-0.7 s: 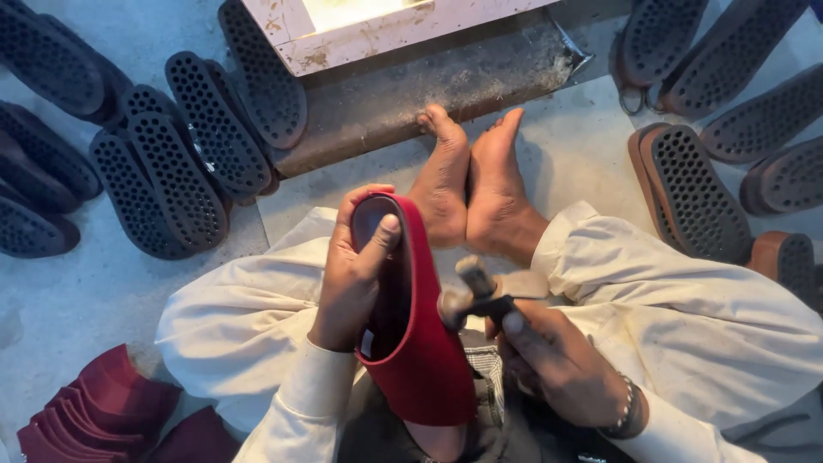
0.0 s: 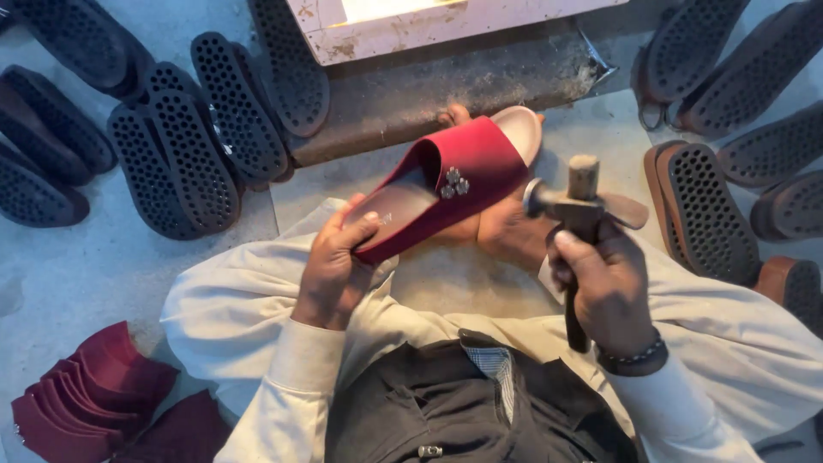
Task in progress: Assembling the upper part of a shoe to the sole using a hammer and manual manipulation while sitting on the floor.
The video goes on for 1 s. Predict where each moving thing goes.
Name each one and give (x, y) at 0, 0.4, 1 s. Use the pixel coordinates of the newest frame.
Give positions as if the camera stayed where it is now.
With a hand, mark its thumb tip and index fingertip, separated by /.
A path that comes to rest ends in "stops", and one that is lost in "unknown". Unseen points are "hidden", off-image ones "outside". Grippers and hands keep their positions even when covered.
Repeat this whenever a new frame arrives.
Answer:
red slide sandal with metal ornament: (437, 184) (427, 217) (431, 215)
cobbler's hammer: (581, 221) (546, 255) (506, 289)
left hand: (375, 218)/(361, 192) (434, 257)/(412, 282) (452, 243)/(440, 219)
right hand: (563, 231)/(546, 214) (528, 253)/(524, 247) (477, 285)/(488, 275)

